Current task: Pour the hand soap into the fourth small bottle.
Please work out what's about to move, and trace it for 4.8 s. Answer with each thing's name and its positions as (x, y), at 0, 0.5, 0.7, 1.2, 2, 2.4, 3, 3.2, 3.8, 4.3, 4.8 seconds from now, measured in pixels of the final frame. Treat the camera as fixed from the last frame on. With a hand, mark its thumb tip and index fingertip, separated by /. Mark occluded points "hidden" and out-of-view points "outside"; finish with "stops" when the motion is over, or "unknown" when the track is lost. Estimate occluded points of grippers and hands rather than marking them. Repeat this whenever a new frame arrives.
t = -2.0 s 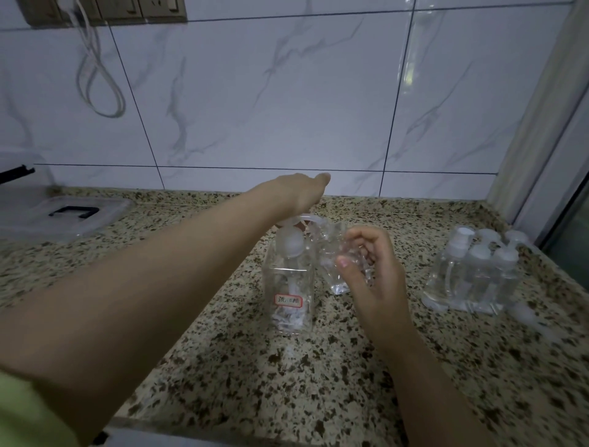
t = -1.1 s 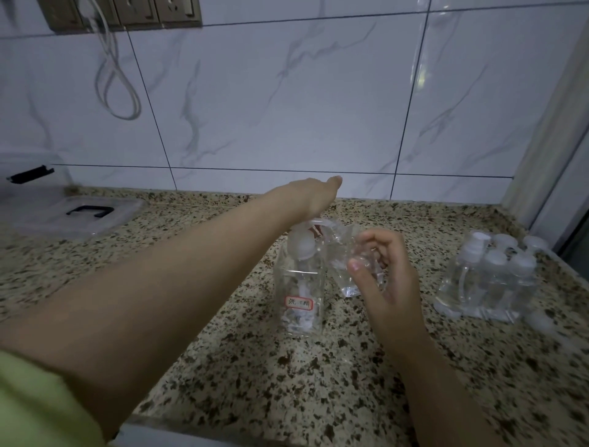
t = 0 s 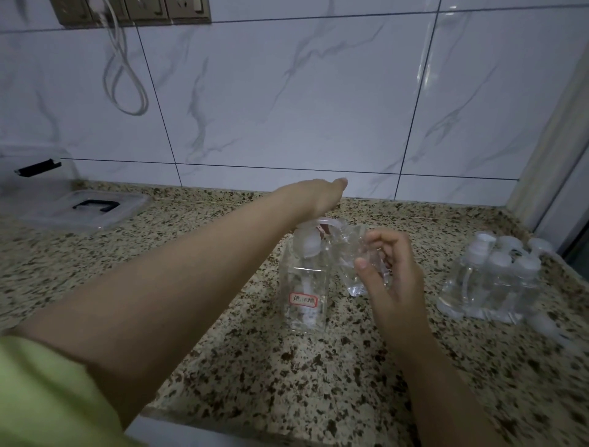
left hand: (343, 174)/(332, 200) (342, 172)/(334, 202) (341, 169)/(330, 195) (340, 172)/(333, 204) (338, 177)/(332, 209) (337, 175)/(335, 210) (336, 176)/(334, 209) (337, 177)/(333, 209) (338, 179)/(333, 214) (341, 179)/(336, 215) (342, 175)/(343, 215)

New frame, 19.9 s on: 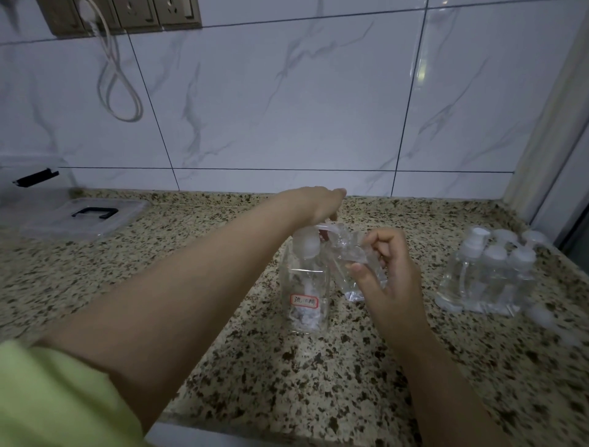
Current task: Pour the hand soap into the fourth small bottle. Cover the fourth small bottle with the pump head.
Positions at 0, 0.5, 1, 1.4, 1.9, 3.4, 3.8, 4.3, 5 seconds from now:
small clear plastic bottle: (357, 265) (357, 265) (357, 265) (359, 266) (360, 265) (371, 261) (377, 239) (398, 274) (435, 320)
left hand: (340, 187)/(333, 216) (341, 185)/(328, 207) (343, 185)/(329, 208) (342, 186)/(327, 207) (342, 185)/(327, 205) (343, 169)/(330, 199) (352, 162)/(337, 182) (346, 151)/(345, 154) (429, 275)/(442, 251)
right hand: (352, 262)/(361, 244) (352, 262)/(362, 244) (353, 264)/(362, 243) (353, 261)/(362, 243) (354, 260)/(363, 242) (374, 253)/(377, 241) (375, 240)/(389, 227) (396, 284)/(415, 273) (435, 329)/(456, 319)

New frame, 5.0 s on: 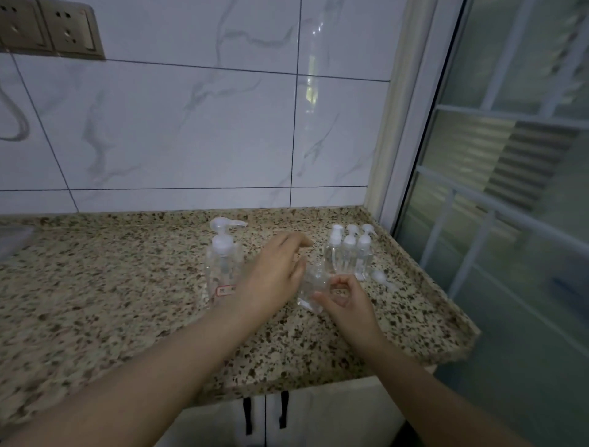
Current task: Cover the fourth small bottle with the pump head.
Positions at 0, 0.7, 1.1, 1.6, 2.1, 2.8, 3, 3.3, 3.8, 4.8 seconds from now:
small clear plastic bottle: (315, 288) (315, 291) (314, 291) (312, 292) (312, 290) (310, 288) (310, 288) (310, 288) (310, 290) (291, 279)
small white pump head: (380, 277) (380, 277) (378, 277) (390, 281) (366, 245) (329, 243) (313, 256) (311, 262) (312, 263) (294, 252)
left hand: (304, 256)/(311, 240) (333, 305)/(301, 268) (329, 303)/(309, 277) (321, 303)/(303, 274) (315, 300)/(292, 264) (316, 298)/(291, 263) (316, 297)/(291, 262) (314, 298)/(290, 263) (316, 296)/(290, 263) (297, 288)/(291, 261)
right hand: (315, 293)/(327, 285) (375, 279)/(381, 261) (373, 276)/(381, 267) (386, 279)/(394, 278) (351, 249)/(365, 248) (319, 252)/(330, 243) (309, 268)/(311, 239) (302, 272)/(311, 239) (336, 271)/(339, 242) (284, 261)/(296, 256)

